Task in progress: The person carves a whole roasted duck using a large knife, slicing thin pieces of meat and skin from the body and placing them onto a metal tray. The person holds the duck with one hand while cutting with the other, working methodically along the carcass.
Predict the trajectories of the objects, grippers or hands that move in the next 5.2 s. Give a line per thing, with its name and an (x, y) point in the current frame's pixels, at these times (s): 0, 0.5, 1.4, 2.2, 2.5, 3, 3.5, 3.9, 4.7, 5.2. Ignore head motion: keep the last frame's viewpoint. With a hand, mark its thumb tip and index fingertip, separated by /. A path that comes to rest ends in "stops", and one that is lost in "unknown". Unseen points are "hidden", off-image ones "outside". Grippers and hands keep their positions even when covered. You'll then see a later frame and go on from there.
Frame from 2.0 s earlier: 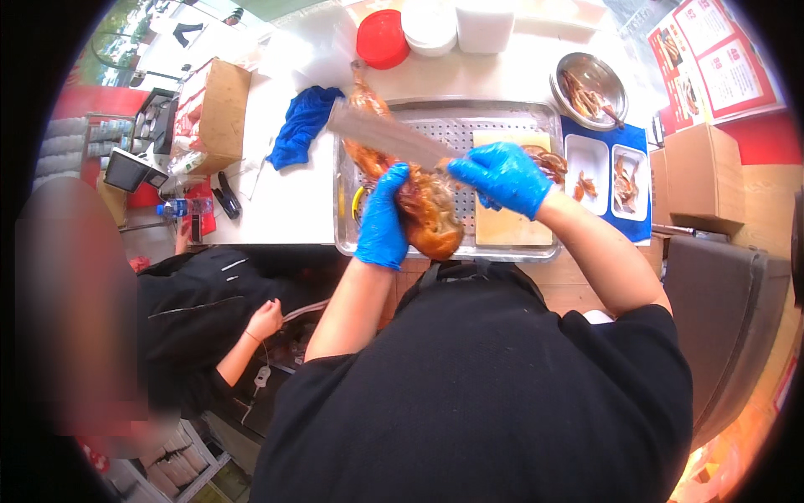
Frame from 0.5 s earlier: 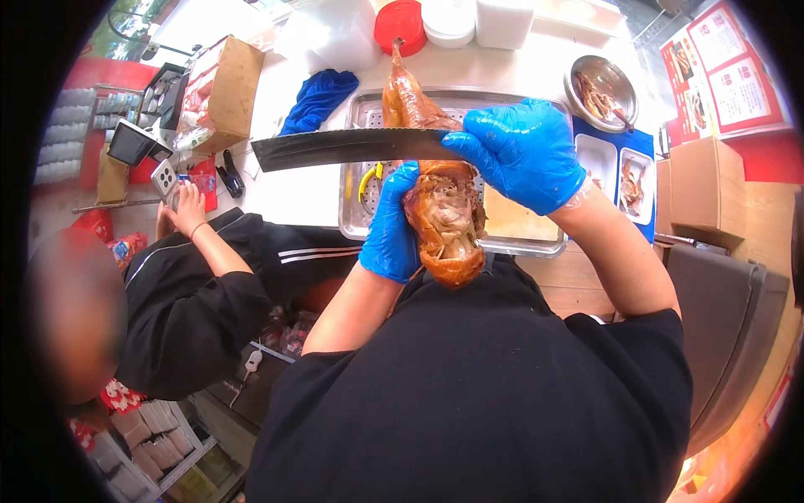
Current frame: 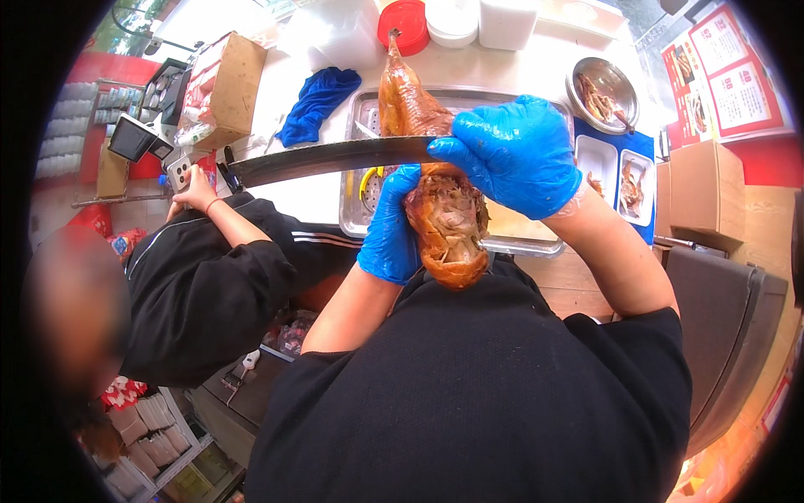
whole roasted duck: (436, 186) (435, 187) (424, 180) (416, 179) (413, 176) (423, 176) (435, 180) (397, 173) (403, 181) (434, 182)
long carving knife: (352, 155) (347, 158) (346, 159) (384, 162) (412, 156) (416, 154) (411, 148) (491, 137) (499, 155) (372, 143)
left hand: (403, 163)/(447, 156) (399, 163)/(445, 156) (393, 169)/(435, 148) (389, 166)/(417, 141) (385, 164)/(410, 139) (396, 164)/(433, 153) (409, 156)/(444, 155) (380, 162)/(398, 155) (387, 169)/(404, 162) (404, 158)/(444, 149)
right hand: (431, 159)/(473, 150) (429, 159)/(472, 150) (440, 155)/(479, 143) (467, 155)/(510, 148) (487, 150)/(526, 146) (480, 161)/(511, 155) (447, 172)/(477, 163) (527, 155)/(540, 170) (525, 172)/(544, 168) (446, 140)/(476, 141)

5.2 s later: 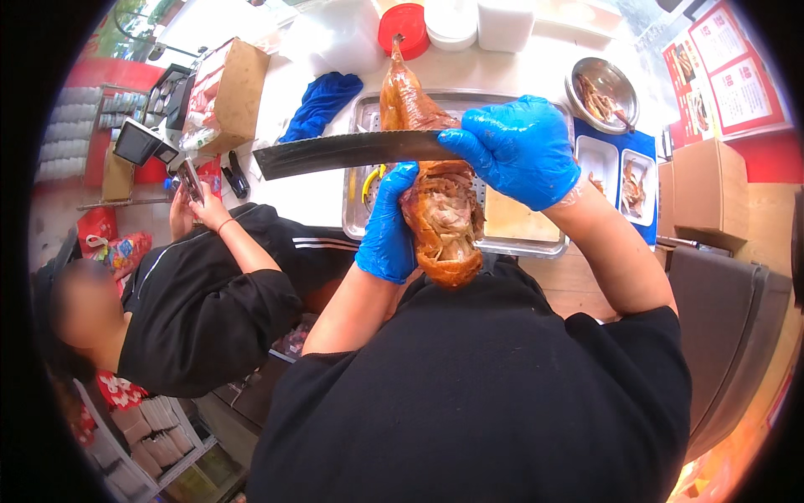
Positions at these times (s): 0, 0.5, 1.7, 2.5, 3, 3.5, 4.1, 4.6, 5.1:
whole roasted duck: (432, 185) hidden (424, 187) (437, 180) (384, 182) (395, 186) (319, 193) (334, 194) (358, 193)
long carving knife: (371, 147) (349, 163) (410, 168) (409, 144) (480, 179) (484, 154) (440, 171) (468, 145) (469, 151)
right hand: (442, 142)/(472, 143) (423, 157)/(465, 153) (477, 158)/(521, 156) (456, 168)/(477, 165) (511, 186)/(530, 185) (513, 172)/(536, 168) (470, 209)/(475, 192) (498, 185)/(506, 168) (511, 177)/(509, 158)

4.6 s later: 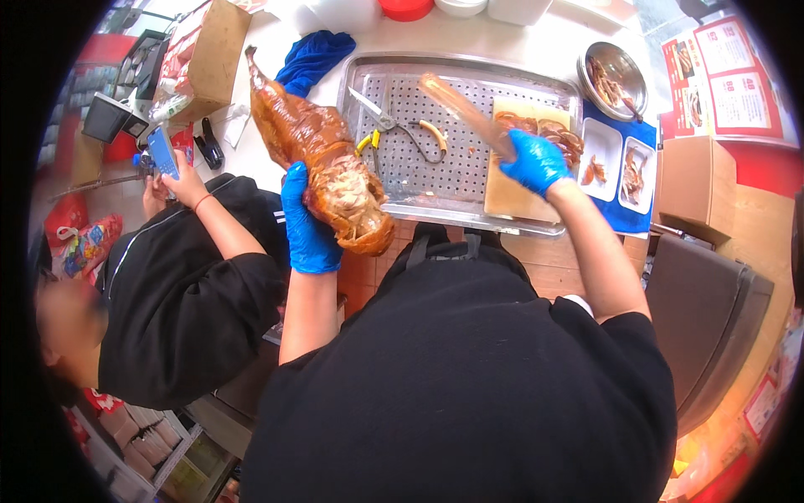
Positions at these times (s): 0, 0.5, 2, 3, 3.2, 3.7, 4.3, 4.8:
whole roasted duck: (325, 163) (354, 163) (430, 169) (426, 160) (431, 158) (443, 153) (400, 145) (406, 156)
long carving knife: (470, 116) (470, 122) (347, 141) (428, 132) (413, 132) (422, 120) (502, 142) (503, 157)
left hand: (291, 167)/(322, 147) (322, 164)/(355, 145) (392, 147)/(439, 133) (384, 142)/(428, 124) (395, 140)/(426, 123) (410, 132)/(452, 130) (385, 131)/(399, 125) (392, 141)/(409, 135)
right hand: (500, 159)/(509, 143) (513, 152)/(513, 133) (444, 138)/(474, 130) (505, 135)/(535, 131) (493, 136)/(521, 133) (460, 150)/(488, 133) (527, 163)/(550, 163) (528, 170)/(548, 162)

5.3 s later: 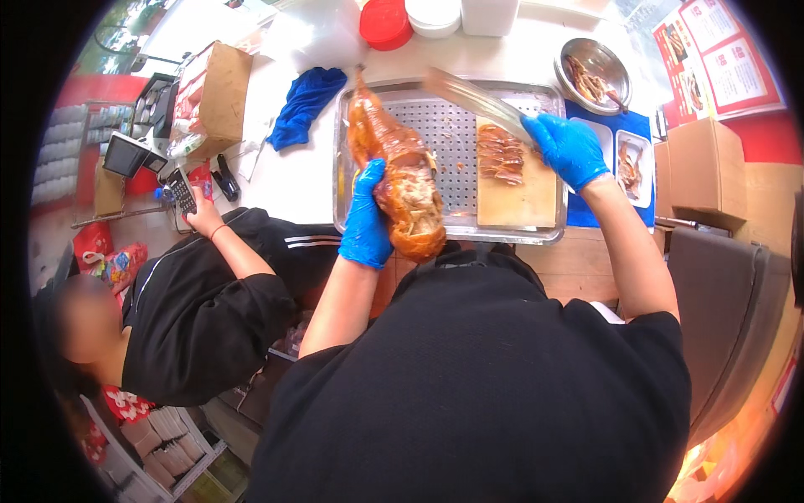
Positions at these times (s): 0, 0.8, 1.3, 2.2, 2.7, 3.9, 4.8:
whole roasted duck: (398, 175) (423, 180) (415, 181) (418, 174) (416, 179) (423, 169) (370, 172)
long carving knife: (484, 104) (345, 144) (385, 147) (347, 147) (349, 165) (392, 141) (475, 131)
left hand: (379, 161)/(402, 153) (389, 156)/(433, 147) (377, 162)/(420, 147) (378, 156)/(424, 144) (378, 164)/(425, 148) (385, 155)/(429, 144) (350, 160)/(372, 154)
right hand: (524, 131)/(532, 132) (422, 133)/(459, 131) (454, 138)/(490, 136) (439, 133)/(479, 132) (431, 146)/(469, 141) (453, 142)/(484, 139) (509, 151)/(525, 159)

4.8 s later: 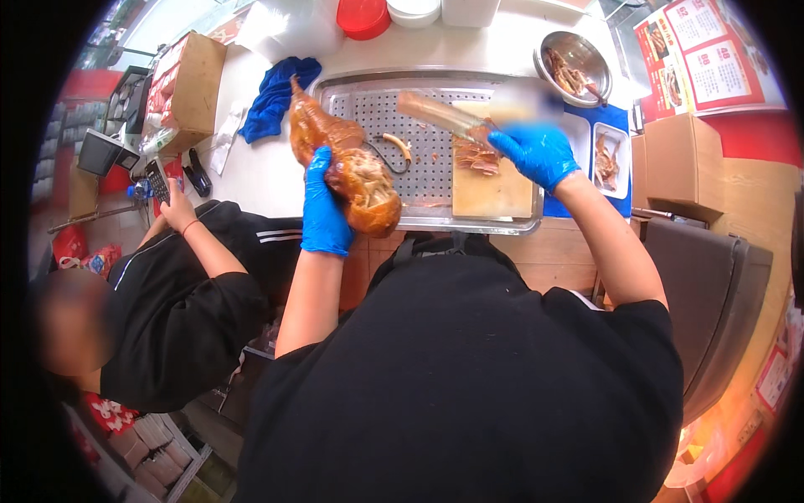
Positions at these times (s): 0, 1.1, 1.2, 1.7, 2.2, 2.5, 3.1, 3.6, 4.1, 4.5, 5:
whole roasted duck: (344, 162) (370, 160) (384, 161) (390, 173) (388, 175) (379, 177) (363, 175) (379, 170) (388, 167) (341, 167) (358, 172)
long carving knife: (452, 121) (505, 40) (377, 91) (311, 143) (315, 145) (340, 142) (377, 138) (344, 135) (354, 124) (464, 150) (468, 153)
left hand: (324, 150)/(347, 143) (340, 144)/(375, 136) (347, 143)/(389, 134) (353, 152)/(395, 141) (344, 156)/(393, 141) (341, 161)/(383, 139) (326, 164)/(373, 138) (357, 164)/(385, 144) (355, 143)/(394, 133) (317, 156)/(347, 146) (328, 159)/(359, 151)
right hand: (488, 141)/(502, 150) (528, 95)/(520, 78) (462, 102)/(458, 86) (407, 127)/(419, 116) (411, 134)/(419, 119) (427, 135)/(439, 123) (452, 129)/(467, 117) (421, 138)/(434, 123) (405, 147)/(428, 138) (499, 165)/(513, 169) (492, 171)/(510, 169)

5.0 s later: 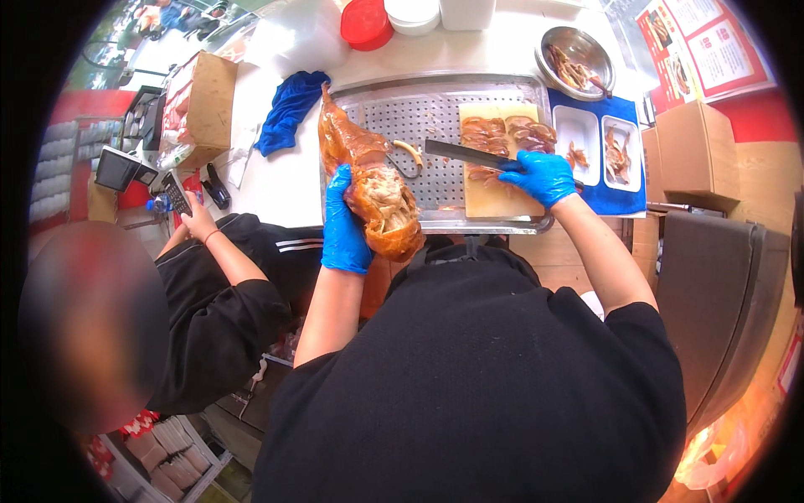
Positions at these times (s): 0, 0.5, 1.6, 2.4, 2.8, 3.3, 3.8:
whole roasted duck: (369, 180) (397, 178) (380, 180) (378, 173) (385, 169) (404, 172) (379, 169)
long carving knife: (477, 156) (322, 137) (355, 135) (359, 135) (366, 137) (379, 135) (511, 134)
left hand: (339, 168)/(369, 160) (360, 158)/(401, 142) (336, 168)/(380, 143) (337, 167)/(378, 144) (346, 159)/(391, 144) (381, 154)/(407, 148) (354, 155)/(378, 149)
right hand: (503, 172)/(521, 169) (405, 121)/(429, 114) (428, 123)/(460, 115) (442, 119)/(470, 110) (429, 137)/(454, 119) (418, 162)/(444, 157) (542, 150)/(550, 155)

